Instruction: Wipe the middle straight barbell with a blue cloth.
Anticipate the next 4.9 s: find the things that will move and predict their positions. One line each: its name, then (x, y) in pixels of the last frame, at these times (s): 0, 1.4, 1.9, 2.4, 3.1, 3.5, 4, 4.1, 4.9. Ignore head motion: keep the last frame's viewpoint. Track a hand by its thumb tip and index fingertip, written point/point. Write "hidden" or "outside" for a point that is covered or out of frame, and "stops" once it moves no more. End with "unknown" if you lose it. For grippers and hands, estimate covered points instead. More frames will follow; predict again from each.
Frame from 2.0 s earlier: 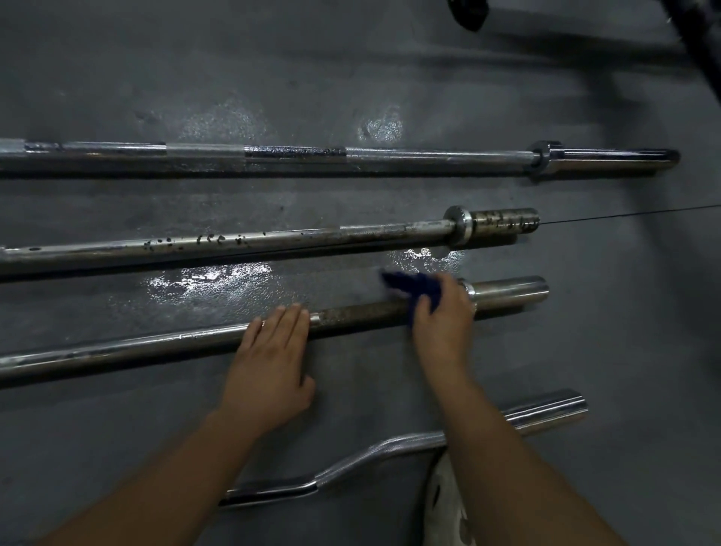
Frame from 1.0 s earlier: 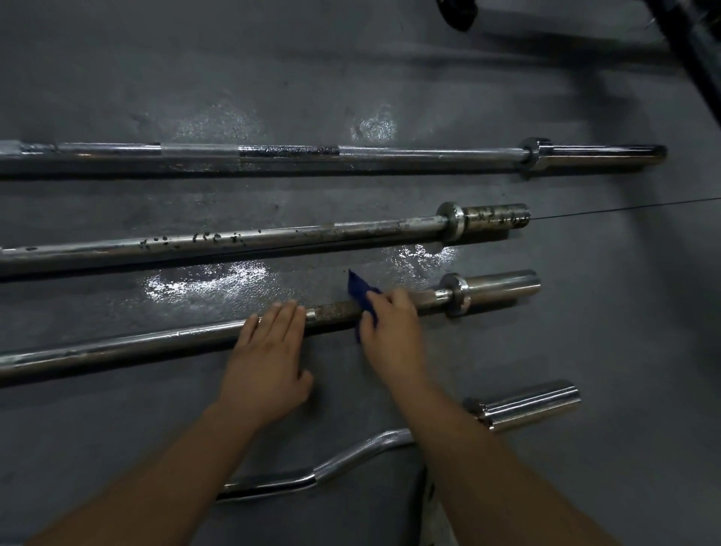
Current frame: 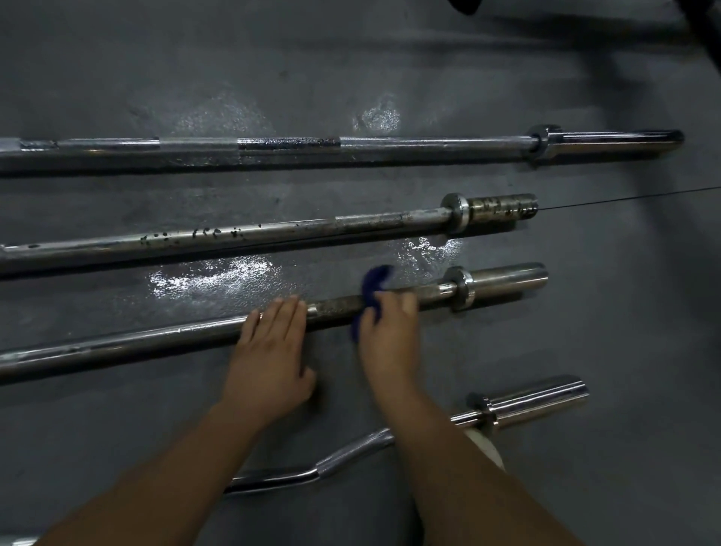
blue cloth: (373, 293) (395, 300) (398, 295) (351, 309) (425, 292) (419, 293) (400, 291) (388, 295) (359, 294)
left hand: (302, 377)/(296, 312) (303, 374)/(295, 311) (304, 373)/(296, 312) (306, 377)/(297, 313) (305, 372)/(298, 308) (304, 374)/(296, 308) (304, 371)/(297, 306) (304, 375)/(297, 309) (282, 398)/(284, 323)
right hand: (371, 312)/(373, 301) (390, 306)/(397, 295) (399, 298)/(400, 289) (352, 313)/(351, 305) (421, 297)/(430, 286) (413, 298)/(422, 283) (401, 301)/(406, 283) (382, 309)/(387, 291) (361, 307)/(365, 289)

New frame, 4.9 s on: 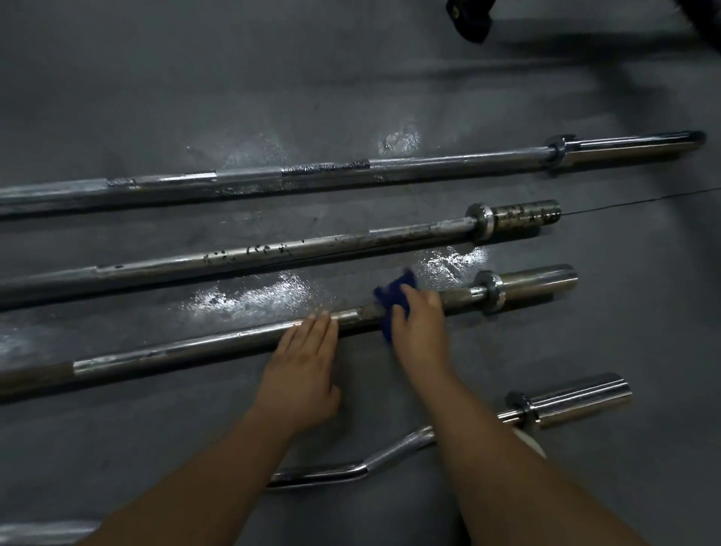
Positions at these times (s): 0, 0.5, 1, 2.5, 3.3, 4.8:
blue cloth: (395, 298) (366, 327) (385, 360) (344, 319) (312, 329) (284, 327)
left hand: (331, 394)/(329, 327) (286, 392)/(265, 303) (248, 433)/(201, 336) (233, 394)/(233, 331) (213, 412)/(213, 349) (203, 415)/(205, 349)
right hand: (398, 310)/(400, 294) (373, 318)/(374, 281) (404, 324)/(416, 321) (352, 339)/(358, 311) (319, 329)/(327, 305) (246, 347)/(251, 329)

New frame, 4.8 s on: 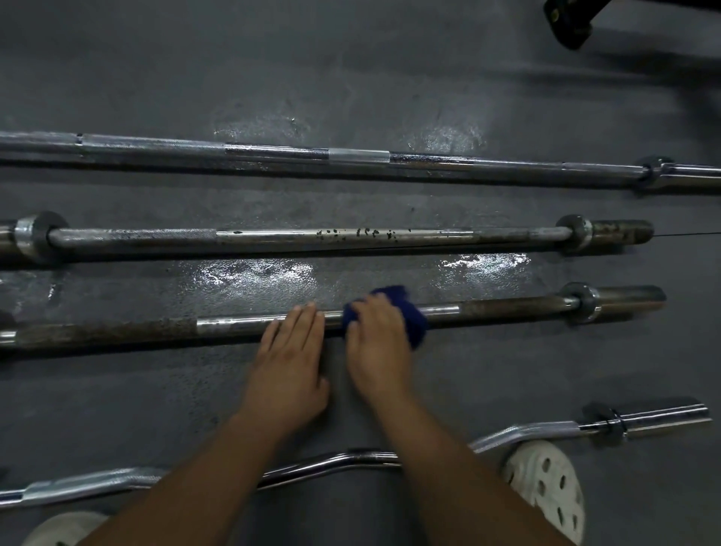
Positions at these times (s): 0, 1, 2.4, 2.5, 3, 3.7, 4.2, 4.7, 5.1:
blue cloth: (393, 312) (407, 321) (380, 306) (381, 312) (379, 315) (368, 314) (426, 307) (372, 306) (361, 307)
left hand: (315, 387)/(313, 323) (310, 382)/(309, 317) (314, 384)/(310, 319) (315, 383)/(311, 317) (315, 382)/(311, 316) (311, 380)/(310, 318) (314, 381)/(310, 318) (317, 377)/(312, 311) (320, 371)/(312, 311)
right hand: (357, 327)/(357, 310) (446, 320)/(441, 301) (365, 335)/(365, 303) (401, 328)/(401, 297) (402, 334)/(390, 305) (390, 328)/(384, 301) (413, 343)/(419, 302) (372, 349)/(367, 307) (337, 335)/(328, 303)

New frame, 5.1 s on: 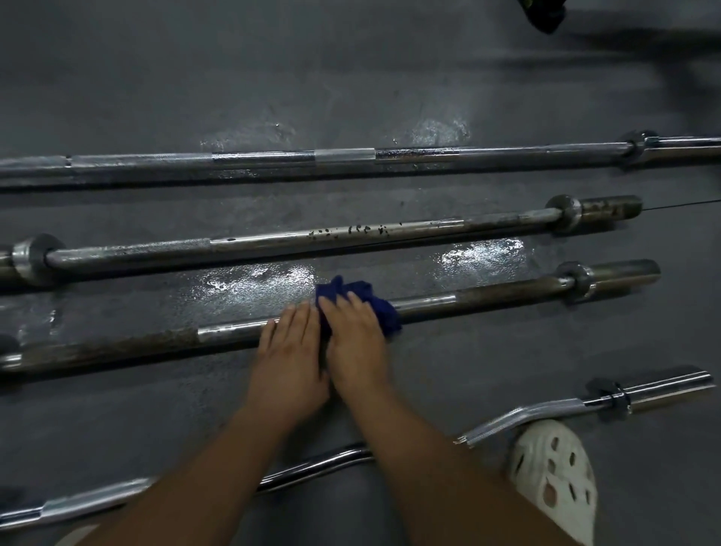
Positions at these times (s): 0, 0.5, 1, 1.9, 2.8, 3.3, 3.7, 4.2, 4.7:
blue cloth: (358, 303) (362, 323) (373, 389) (303, 305) (261, 320) (202, 321) (219, 327) (203, 319) (246, 333)
left hand: (322, 369)/(310, 311) (283, 381)/(263, 299) (196, 457)/(188, 326) (191, 411)/(193, 337) (198, 405)/(190, 332) (197, 405)/(189, 332) (196, 406)/(189, 332) (194, 410)/(186, 334) (173, 400)/(171, 331)
right hand: (337, 333)/(326, 302) (395, 308)/(381, 292) (416, 352)/(381, 391) (279, 339)/(299, 311) (257, 363)/(261, 310) (238, 366)/(220, 317) (260, 358)/(244, 313) (217, 306)/(214, 292) (267, 344)/(267, 310)

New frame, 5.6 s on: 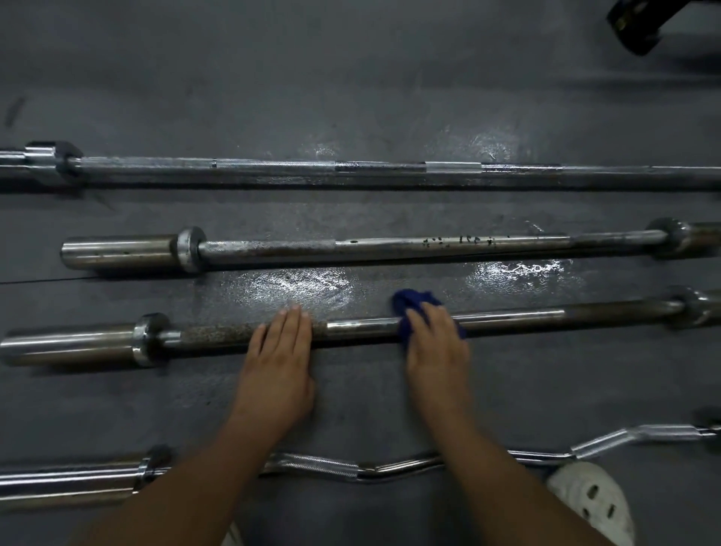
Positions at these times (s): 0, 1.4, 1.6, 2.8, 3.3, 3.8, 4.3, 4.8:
blue cloth: (417, 311) (364, 324) (392, 324) (335, 315) (352, 319) (365, 326) (341, 336) (385, 327)
right hand: (413, 342)/(411, 316) (362, 358)/(353, 319) (404, 354)/(394, 327) (355, 340)/(344, 301) (358, 345)/(352, 319) (373, 338)/(378, 335) (361, 345)/(350, 321) (403, 337)/(394, 312)

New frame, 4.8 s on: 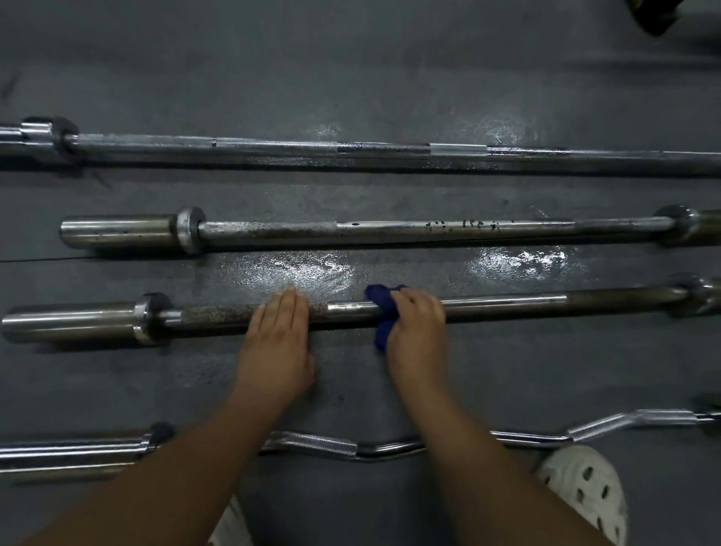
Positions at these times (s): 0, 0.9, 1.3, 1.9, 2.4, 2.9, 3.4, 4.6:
blue cloth: (385, 311) (372, 308) (442, 308) (430, 344) (347, 306) (278, 301) (335, 289) (236, 305)
left hand: (300, 362)/(296, 300) (304, 358)/(297, 296) (272, 347)/(247, 263) (257, 367)/(257, 239) (219, 354)/(209, 284) (208, 359)/(204, 295) (197, 372)/(194, 306) (164, 377)/(164, 308)
right hand: (403, 320)/(395, 296) (389, 341)/(382, 304) (445, 311)/(433, 304) (484, 277)/(396, 317) (357, 303)/(361, 294) (296, 322)/(293, 295) (331, 308)/(342, 288) (229, 330)/(232, 299)

